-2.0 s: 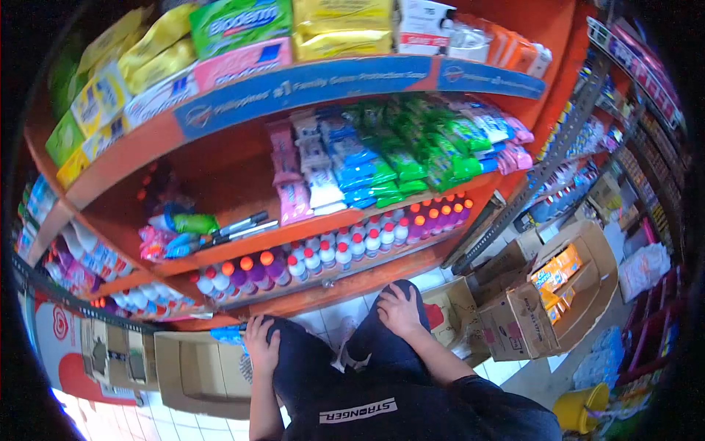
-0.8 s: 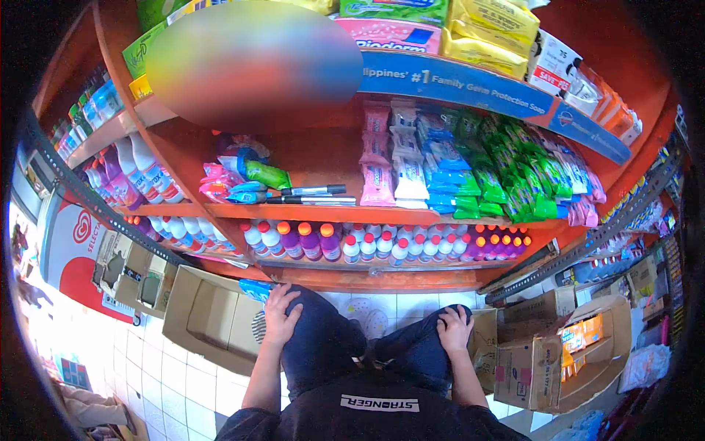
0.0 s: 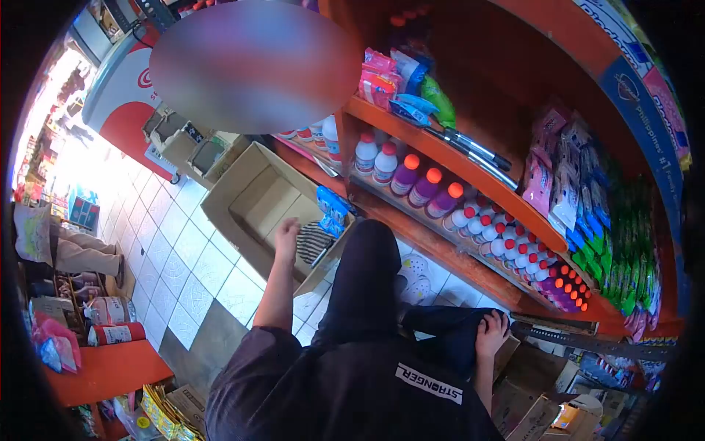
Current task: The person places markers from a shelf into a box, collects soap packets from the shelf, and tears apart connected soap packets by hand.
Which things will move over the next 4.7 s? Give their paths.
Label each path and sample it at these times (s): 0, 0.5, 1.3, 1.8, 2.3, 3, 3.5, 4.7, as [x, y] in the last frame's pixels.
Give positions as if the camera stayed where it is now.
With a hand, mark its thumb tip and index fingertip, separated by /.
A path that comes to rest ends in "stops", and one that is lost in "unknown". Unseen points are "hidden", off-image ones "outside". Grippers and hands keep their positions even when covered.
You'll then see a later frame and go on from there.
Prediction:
strip of blue soap packets: [333, 207] [333, 207] [333, 206] [333, 207] [335, 208] [332, 207] [338, 204] [389, 311]
left hand: [298, 225]/[298, 219] [334, 210]/[328, 206] [334, 233]/[326, 225] [334, 217]/[327, 208] [329, 213]/[321, 199] [343, 221]/[343, 219] [331, 198]/[334, 191] [366, 314]/[369, 297]
right hand: [483, 322]/[485, 319] [483, 325]/[486, 321] [486, 325]/[488, 321] [485, 325]/[488, 321] [484, 326]/[487, 320] [485, 325]/[487, 320] [484, 324]/[490, 319] [430, 348]/[426, 338]

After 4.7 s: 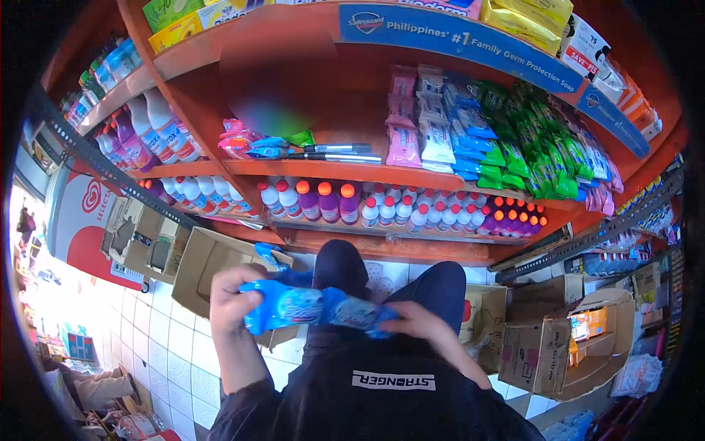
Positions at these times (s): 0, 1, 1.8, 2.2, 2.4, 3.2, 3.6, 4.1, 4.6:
strip of blue soap packets: [319, 308] [366, 318] stops
bunch of black and silver markers: [335, 153] [358, 154] [347, 150] [345, 148] [346, 146] [341, 104] [335, 119] [354, 128] [300, 252]
left hand: [255, 298]/[264, 290] [350, 160]/[350, 136] [342, 163]/[341, 137] [333, 165]/[337, 143] [332, 161]/[338, 138] [350, 110]/[343, 92] [349, 123]/[338, 101] [358, 147]/[357, 129] [304, 259]/[309, 246]
right hand: [380, 327]/[377, 322] [447, 300]/[457, 289] [452, 298]/[462, 291] [453, 297]/[462, 290] [454, 298]/[463, 291] [454, 297]/[462, 291] [454, 298]/[463, 292] [453, 292]/[464, 278] [315, 167]/[310, 146]

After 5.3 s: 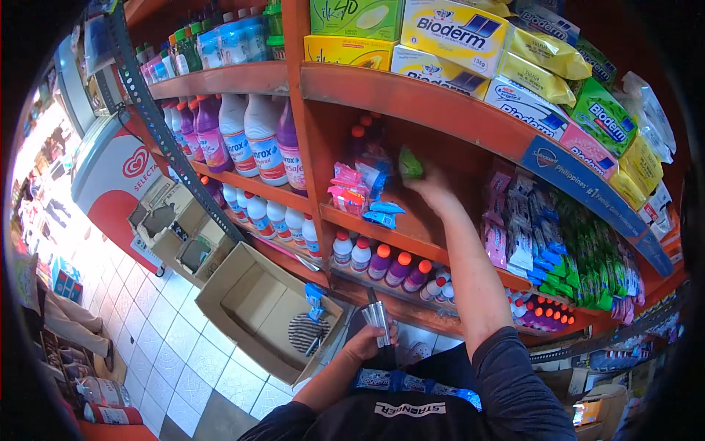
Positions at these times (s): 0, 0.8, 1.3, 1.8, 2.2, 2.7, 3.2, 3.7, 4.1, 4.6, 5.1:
bunch of black and silver markers: [377, 321] [377, 324] [441, 327] [454, 338] [447, 350] [448, 334] [411, 326] [327, 309] [274, 322] [297, 340] [304, 331]
green soap packet: [410, 164] [395, 196] stops
left hand: [382, 332]/[390, 322] [386, 329]/[386, 318] [454, 337]/[449, 322] [454, 362]/[452, 352] [451, 373]/[451, 366] [447, 362]/[455, 346] [418, 329]/[428, 315] [354, 320]/[354, 308] [285, 335]/[276, 329] [294, 353]/[287, 345] [295, 343]/[290, 336]
right hand: [407, 183]/[409, 156] [421, 191]/[429, 166] [464, 316]/[443, 308] [504, 328]/[488, 304] [461, 322]/[451, 302] [462, 294]/[459, 279] [434, 344]/[438, 337] [416, 351]/[408, 333] [440, 393]/[444, 373] [460, 393]/[451, 382] [462, 390]/[454, 381]

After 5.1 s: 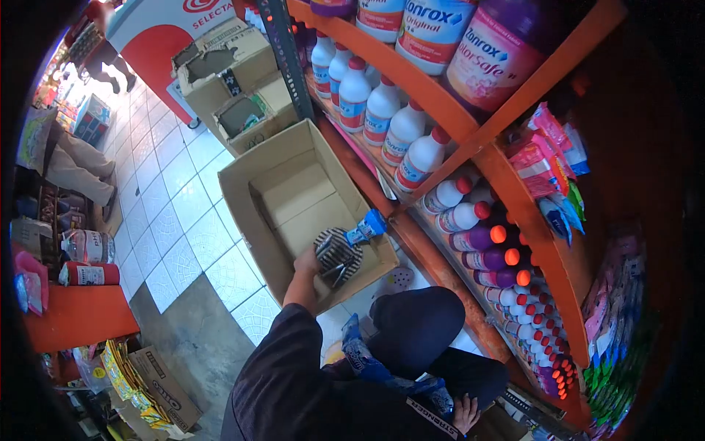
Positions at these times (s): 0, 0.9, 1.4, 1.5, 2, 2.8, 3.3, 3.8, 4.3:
strip of blue soap packets: [393, 380] [393, 380] [403, 374] [402, 370] stops
left hand: [317, 263]/[315, 251] [362, 230]/[356, 215] [430, 335]/[432, 328] [458, 350]/[462, 344] [635, 304]/[638, 287] [627, 226]/[633, 204] [615, 235]/[623, 218] [632, 232]/[637, 213] [644, 223]/[647, 210]
right hand: [458, 409]/[457, 396] [438, 416]/[464, 401] [439, 438]/[457, 431] [439, 438]/[456, 429] [551, 440]/[568, 424] [663, 253]/[673, 240] [656, 236]/[666, 224] [608, 418]/[625, 393] unknown

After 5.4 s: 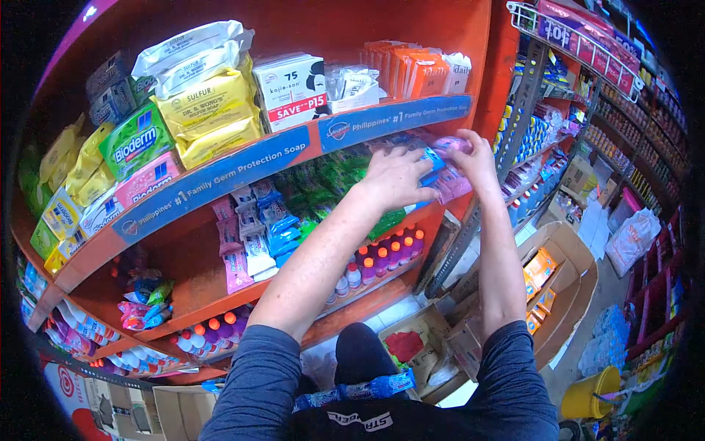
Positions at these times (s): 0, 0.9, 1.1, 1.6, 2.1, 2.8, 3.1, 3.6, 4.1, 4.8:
strip of pink soap packets: [452, 146] [444, 150] [441, 151] [442, 140] [446, 137] [547, 146] [551, 250] [320, 332] [246, 382] [303, 390]
left hand: [434, 196]/[427, 164] [441, 179]/[426, 150] [447, 171]/[431, 145] [436, 184]/[429, 152] [433, 183]/[428, 150] [434, 182]/[429, 154] [470, 196]/[461, 149] [319, 341]/[294, 297] [215, 403]/[184, 374] [257, 421]/[248, 397]
right hand: [450, 152]/[459, 134] [454, 171]/[452, 143] [455, 166]/[447, 137] [450, 144]/[451, 129] [461, 136]/[459, 120] [614, 132]/[618, 111] [626, 245]/[629, 201] [335, 364]/[337, 316] [311, 367]/[307, 348] [395, 372]/[380, 350]

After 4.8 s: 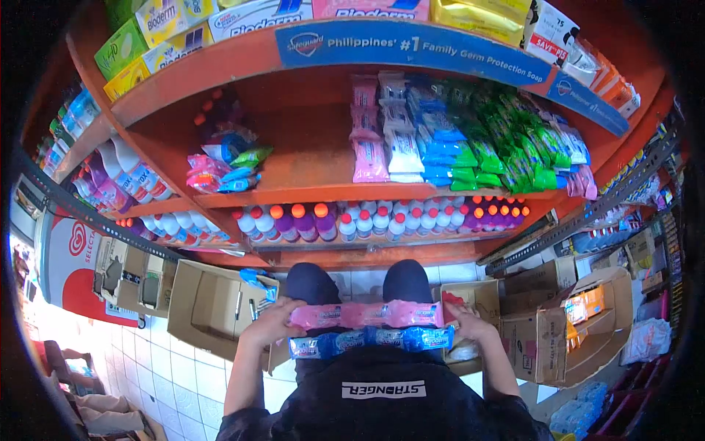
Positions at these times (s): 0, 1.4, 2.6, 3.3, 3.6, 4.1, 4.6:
left hand: [303, 335]/[304, 305] [345, 312]/[338, 295] [364, 312]/[358, 298] [337, 305]/[336, 285] [366, 330]/[368, 312] [398, 348]/[403, 333] [402, 347]/[413, 337]
right hand: [452, 331]/[449, 303] [431, 300]/[440, 279] [442, 296]/[447, 278] [427, 299]/[436, 276] [422, 314]/[432, 293] [436, 315]/[440, 299] [443, 312]/[442, 304]

